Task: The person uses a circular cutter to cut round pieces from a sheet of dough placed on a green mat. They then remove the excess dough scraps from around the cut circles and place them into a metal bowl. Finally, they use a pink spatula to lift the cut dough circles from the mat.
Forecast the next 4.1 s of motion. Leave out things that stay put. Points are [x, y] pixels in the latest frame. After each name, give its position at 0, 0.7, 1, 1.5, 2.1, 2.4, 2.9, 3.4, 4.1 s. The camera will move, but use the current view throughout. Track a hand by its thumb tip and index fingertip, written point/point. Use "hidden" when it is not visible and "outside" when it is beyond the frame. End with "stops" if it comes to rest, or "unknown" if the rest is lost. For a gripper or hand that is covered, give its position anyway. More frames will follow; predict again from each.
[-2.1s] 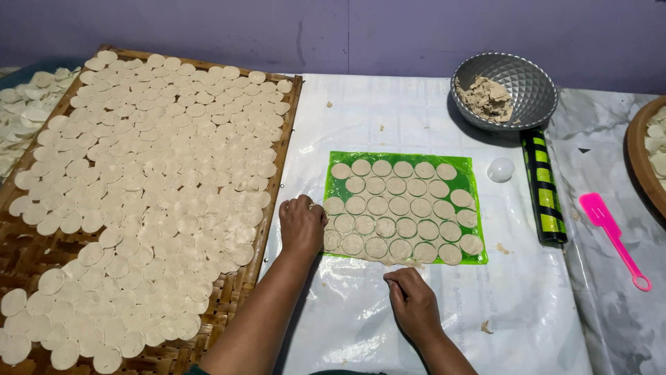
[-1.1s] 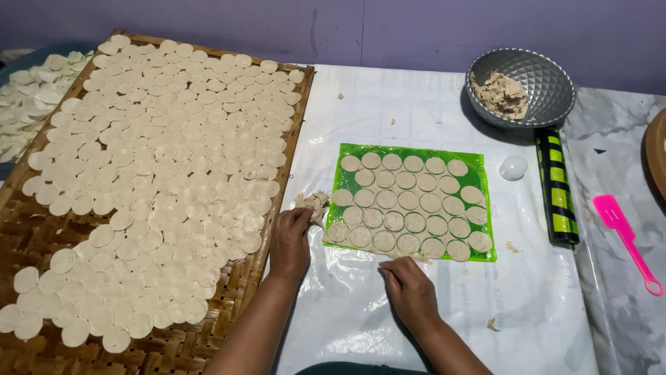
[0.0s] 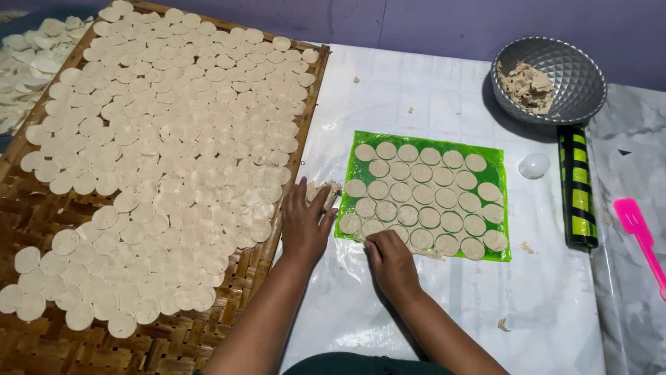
bunch of thin dough trimmings: [414, 251] [406, 249] [389, 240] [407, 249] [437, 258] [450, 245] [434, 235] [478, 221] [459, 238]
right hand: [367, 246]/[370, 240] [416, 254]/[417, 249] [384, 244]/[392, 240] [405, 251]/[412, 247] [433, 257]/[448, 257] [443, 246]/[452, 241] [434, 236]/[437, 234] [485, 218]/[486, 215] [467, 234]/[471, 232]

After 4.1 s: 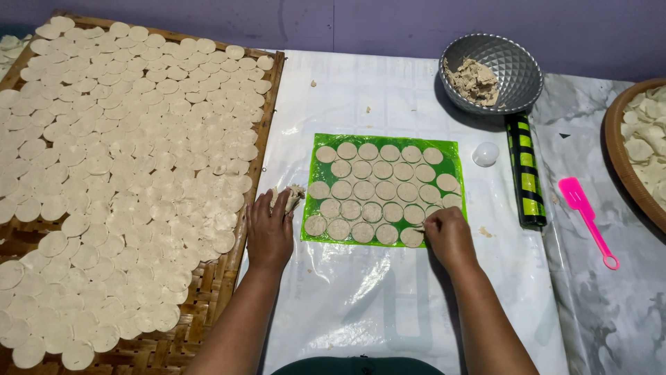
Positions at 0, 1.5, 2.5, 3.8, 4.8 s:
bunch of thin dough trimmings: [424, 227] [414, 204] [414, 199] [403, 203] [389, 202]
right hand: [430, 222]/[433, 220] [416, 204]/[417, 201] [417, 191]/[416, 188] [403, 204]/[404, 203] [386, 200]/[398, 201]

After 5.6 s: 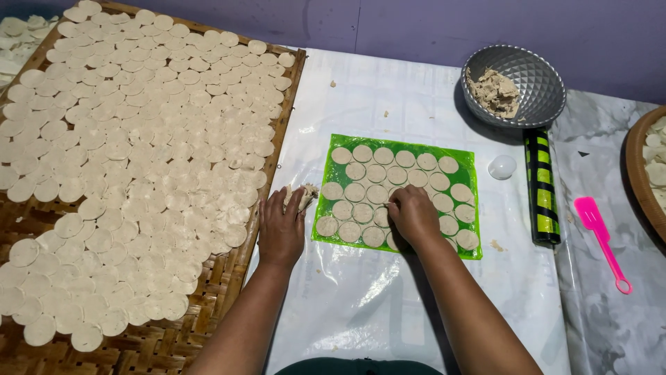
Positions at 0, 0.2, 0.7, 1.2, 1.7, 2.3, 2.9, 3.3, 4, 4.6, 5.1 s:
bunch of thin dough trimmings: [389, 204] [384, 203] [389, 193] [388, 183] [387, 174] [367, 173] [367, 167] [386, 165] [388, 172] [390, 179] [417, 168]
left hand: [301, 213]/[300, 188] [302, 214]/[300, 188] [312, 219]/[291, 186] [314, 240]/[290, 213] stops
right hand: [390, 205]/[394, 203] [386, 201]/[389, 201] [395, 186]/[391, 186] [370, 202]/[369, 198] [388, 170]/[385, 170] [367, 176]/[372, 173] [367, 168]/[370, 166] [386, 153]/[390, 153] [386, 186]/[390, 186] [390, 169]/[392, 169] [415, 159]/[422, 157]

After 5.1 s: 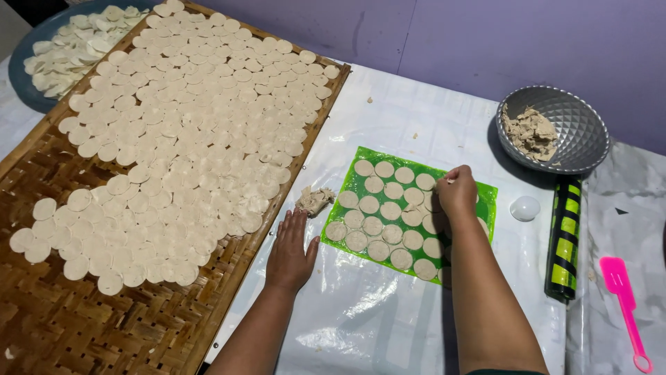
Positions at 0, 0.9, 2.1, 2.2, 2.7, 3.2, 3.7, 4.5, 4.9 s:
bunch of thin dough trimmings: [440, 191] hidden [452, 211] [452, 206] [440, 201] [401, 240] [397, 249] [414, 260] [407, 271]
round dough disc: [431, 201] hidden [446, 192] [446, 191] [430, 201] [379, 248] [383, 253] [325, 244] [256, 239]
left hand: [317, 238]/[303, 211] [316, 235]/[302, 208] [315, 236]/[303, 209] [315, 236]/[303, 210] [314, 237]/[302, 210] [392, 261]/[382, 234] [387, 260]/[389, 241] [322, 244]/[324, 238] [252, 237]/[254, 231]
right hand: [439, 181]/[448, 180] [409, 207]/[411, 202] [458, 192]/[457, 195] [455, 194]/[459, 194] [450, 196]/[439, 193] [417, 234]/[408, 229] [409, 243]/[402, 241] [425, 253]/[415, 254] [419, 262]/[411, 261]

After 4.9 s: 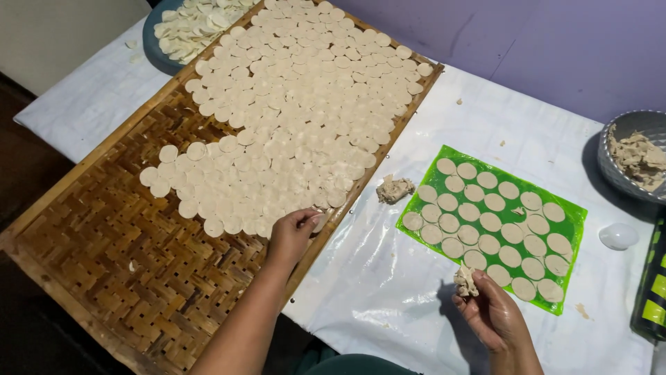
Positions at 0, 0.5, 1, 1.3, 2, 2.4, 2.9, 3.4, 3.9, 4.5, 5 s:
bunch of thin dough trimmings: [465, 281] [463, 285] [533, 247] [527, 211] [565, 209] [542, 218] [575, 238] [530, 222] [593, 262] [586, 266] [557, 281]
left hand: [317, 218]/[319, 213] [327, 209]/[328, 198] [387, 238]/[391, 214] [392, 240]/[392, 215] stops
right hand: [480, 274]/[470, 272] [480, 278]/[468, 275] [536, 248]/[534, 244] [527, 217]/[530, 212] [578, 205]/[575, 202] [543, 213]/[544, 212] [595, 237]/[588, 233] [531, 223]/[535, 220] [607, 259]/[606, 254] [597, 262]/[594, 259] [564, 280]/[563, 278]

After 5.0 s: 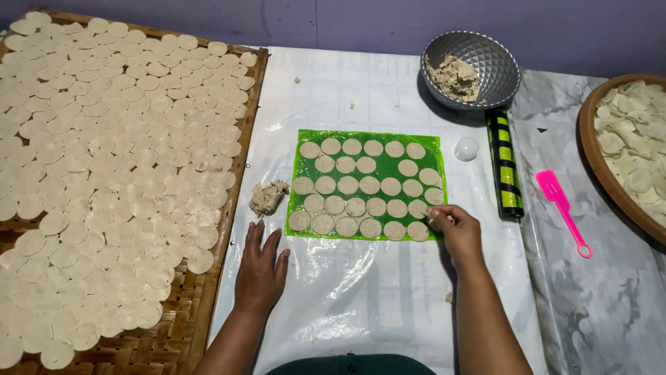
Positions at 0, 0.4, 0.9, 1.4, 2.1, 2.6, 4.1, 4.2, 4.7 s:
lump of dough scraps: [267, 197] [267, 197] [267, 197] [267, 197] [267, 197] [267, 197] [255, 202] [258, 197] [371, 112]
bunch of thin dough trimmings: [432, 217] [397, 209] [371, 231] [345, 254] [359, 207] [307, 221] hidden hidden hidden
right hand: [436, 213]/[435, 211] [400, 207]/[399, 204] [362, 219]/[364, 216] [348, 246]/[349, 245] [366, 197]/[363, 199] [307, 219]/[311, 216] [260, 208]/[251, 191] [262, 198]/[257, 185] [373, 114]/[379, 103]

